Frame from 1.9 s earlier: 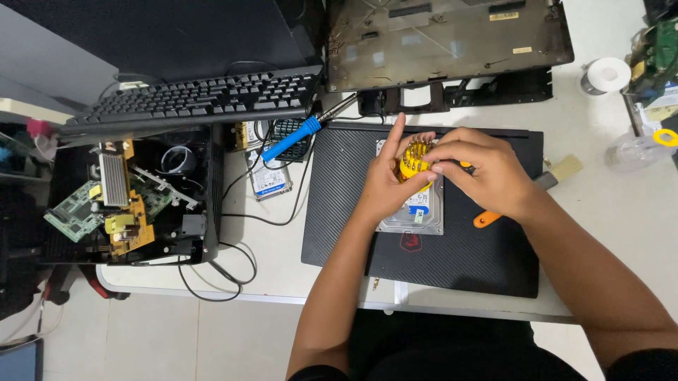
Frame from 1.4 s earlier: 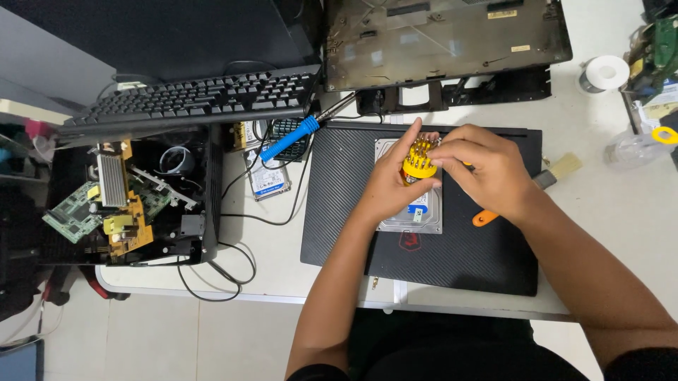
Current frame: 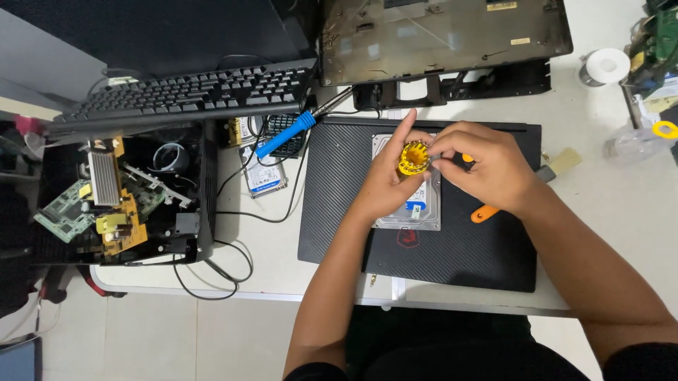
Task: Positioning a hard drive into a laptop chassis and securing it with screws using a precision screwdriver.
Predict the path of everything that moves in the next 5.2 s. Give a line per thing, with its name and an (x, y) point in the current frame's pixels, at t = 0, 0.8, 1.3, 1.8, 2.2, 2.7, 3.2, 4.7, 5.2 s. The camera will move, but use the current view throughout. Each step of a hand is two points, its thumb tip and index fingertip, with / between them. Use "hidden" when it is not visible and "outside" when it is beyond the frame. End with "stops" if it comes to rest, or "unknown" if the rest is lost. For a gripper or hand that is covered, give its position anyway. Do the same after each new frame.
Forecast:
yellow screwdriver bit holder: (414, 159) (412, 157) (415, 159) (416, 161) (417, 166) (422, 169) (420, 171) (424, 167) (446, 177)
orange and black precision screwdriver: (467, 158) (468, 161) (469, 163) (471, 162) (470, 163) (473, 164) (467, 169) (468, 167) (491, 176)
left hand: (426, 174)/(413, 110) (428, 172)/(411, 110) (428, 175)/(413, 111) (428, 177)/(424, 117) (427, 179)/(429, 121) (421, 182)/(431, 128) (422, 182)/(437, 131) (423, 181)/(431, 121) (468, 184)/(453, 142)
right hand: (439, 156)/(429, 154) (431, 161)/(429, 166) (440, 157)/(436, 159) (442, 154)/(439, 160) (440, 153)/(433, 155) (443, 150)/(434, 154) (434, 160)/(430, 161) (437, 156)/(435, 162) (449, 201)/(458, 179)

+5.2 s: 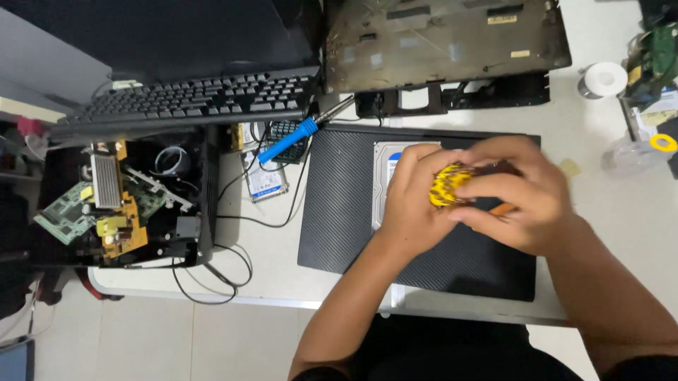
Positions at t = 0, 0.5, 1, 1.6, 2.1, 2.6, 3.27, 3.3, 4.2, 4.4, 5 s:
yellow screwdriver bit holder: (448, 186) (477, 206) (472, 205) (469, 200) (458, 197) (454, 194) (456, 190) (455, 190) (465, 205) (466, 202) (468, 199)
orange and black precision screwdriver: (493, 186) (526, 200) (549, 194) (576, 187) (559, 202) (535, 211) (518, 204) (516, 205) (536, 209) (541, 210) (543, 201)
metal screwdriver bit: hidden hidden hidden (537, 190) (486, 204) hidden hidden hidden hidden hidden hidden
left hand: (470, 193)/(456, 152) (499, 226)/(484, 173) (502, 220)/(482, 173) (499, 208)/(475, 166) (477, 207)/(462, 160) (475, 203)/(456, 156) (474, 197)/(463, 151) (474, 198)/(463, 151) (486, 211)/(480, 175) (493, 217)/(480, 172) (484, 222)/(476, 164)
right hand: (451, 211)/(460, 189) (480, 227)/(485, 222) (494, 221)/(485, 210) (547, 176)/(531, 183) (498, 204)/(498, 192) (481, 206)/(475, 196) (485, 201)/(475, 194) (484, 202)/(475, 195) (480, 233)/(486, 206) (483, 216)/(482, 188) (488, 210)/(487, 178)

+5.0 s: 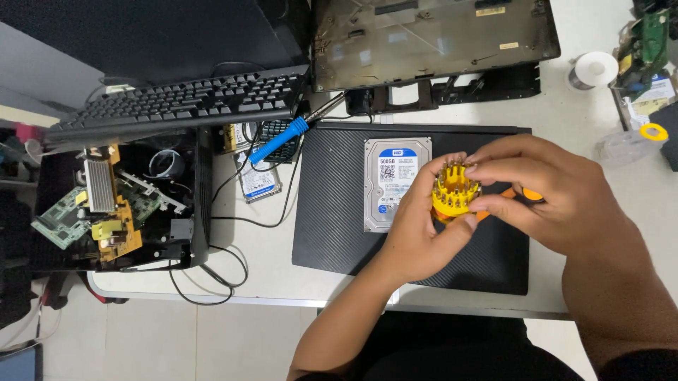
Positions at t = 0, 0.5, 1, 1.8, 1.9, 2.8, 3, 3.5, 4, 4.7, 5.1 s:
yellow screwdriver bit holder: (453, 194) (451, 182) (448, 178) (438, 110) (453, 106) (465, 110) stops
orange and black precision screwdriver: (528, 193) (536, 192) (525, 191) (605, 133) (608, 128) (513, 123) (482, 138) (463, 179) (463, 165) (453, 166) (466, 169)
metal screwdriver bit: hidden hidden hidden (540, 121) (543, 115) (473, 124) (455, 133) (418, 152) (420, 168) (411, 161) (428, 168)
left hand: (470, 216)/(461, 158) (457, 197)/(440, 149) (460, 195)/(436, 148) (445, 129)/(439, 87) (456, 126)/(458, 84) (461, 129)/(470, 113) (453, 148)/(458, 135) (414, 154)/(415, 146) (417, 167)/(419, 161) (410, 165)/(412, 156) (423, 171)/(430, 156)
right hand: (474, 204)/(472, 172) (481, 174)/(481, 174) (483, 177)/(470, 170) (563, 105)/(567, 114) (565, 101)/(571, 111) (486, 117)/(489, 114) (456, 131)/(457, 130) (483, 133)/(461, 137) (462, 155)/(475, 151) (445, 170)/(461, 156) (451, 179)/(451, 160)

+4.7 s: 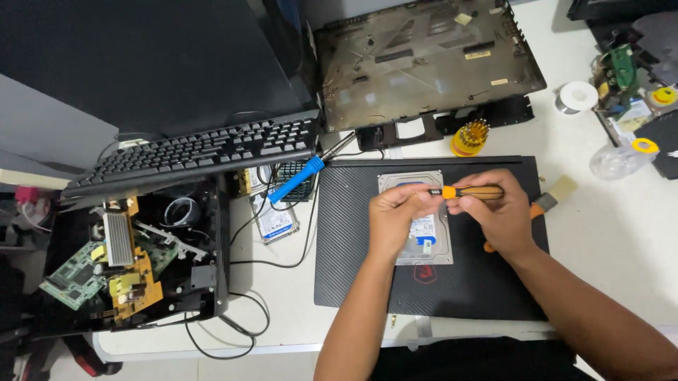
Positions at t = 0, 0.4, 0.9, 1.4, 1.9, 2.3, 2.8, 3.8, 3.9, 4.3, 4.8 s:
orange and black precision screwdriver: (469, 193) (483, 195) (554, 175) (531, 200) (523, 199) (524, 198) (523, 192) (524, 190) (516, 196) (524, 190) (550, 184)
metal screwdriver bit: (428, 192) (447, 196) (516, 203) (500, 208) (494, 203) (492, 198) (486, 194) (484, 196) (474, 198) (478, 197) (505, 199)
left hand: (428, 195)/(429, 186) (443, 200)/(448, 184) (401, 184)/(402, 167) (403, 189)/(401, 172) (404, 187)/(402, 171) (405, 189)/(403, 172) (407, 189)/(404, 172) (407, 189)/(403, 172) (407, 190)/(402, 172) (411, 187)/(407, 171) (450, 208)/(466, 208)
right hand: (462, 197)/(476, 182) (470, 205)/(467, 187) (563, 172)/(569, 160) (533, 204)/(547, 191) (517, 202)/(513, 192) (518, 201)/(511, 188) (525, 197)/(537, 184) (529, 195)/(541, 183) (523, 202)/(533, 191) (533, 196)/(542, 183) (559, 181)/(564, 172)

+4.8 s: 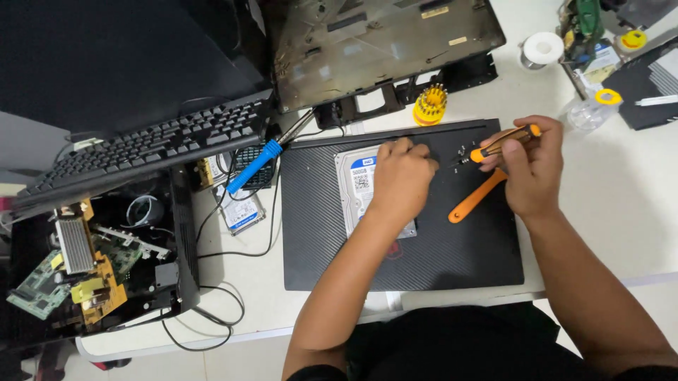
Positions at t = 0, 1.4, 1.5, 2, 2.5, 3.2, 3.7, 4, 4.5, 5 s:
orange and black precision screwdriver: (503, 143) (493, 149) (493, 149) (496, 151) (491, 154) (420, 106) (415, 120) (413, 122) (413, 131) (407, 129)
metal screwdriver bit: (461, 163) (451, 166) (450, 166) (454, 166) (451, 169) (398, 137) (394, 142) (392, 142) stops
left hand: (412, 177)/(429, 175) (377, 144)/(385, 152) (380, 145)/(391, 152) (379, 139)/(380, 140) (381, 140)/(396, 148) (388, 146)/(395, 141) (390, 146)/(397, 143) (390, 146)/(396, 144) (396, 148)/(399, 146) (387, 148)/(400, 145)
right hand: (511, 139)/(517, 128) (500, 147)/(508, 133) (501, 147)/(507, 134) (501, 151)/(508, 137) (496, 154)/(502, 139) (420, 106)/(426, 82) (412, 121)/(415, 97) (414, 121)/(416, 98) (403, 141)/(412, 117) (420, 122)/(411, 111)

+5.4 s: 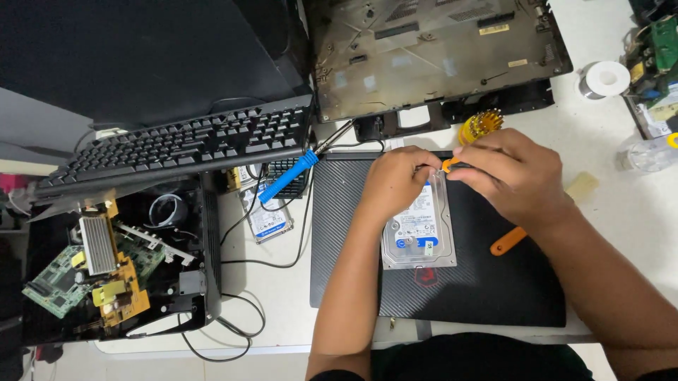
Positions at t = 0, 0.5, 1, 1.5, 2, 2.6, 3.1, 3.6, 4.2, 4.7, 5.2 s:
right hand: (448, 171)/(457, 153) (466, 151)/(469, 134) (465, 161)/(456, 143) (469, 155)/(460, 141) (475, 146)/(466, 136) (454, 167)/(452, 150) (454, 173)/(454, 150) (468, 164)/(455, 140) (451, 165)/(451, 149) (469, 164)/(461, 137) (457, 165)/(452, 150)

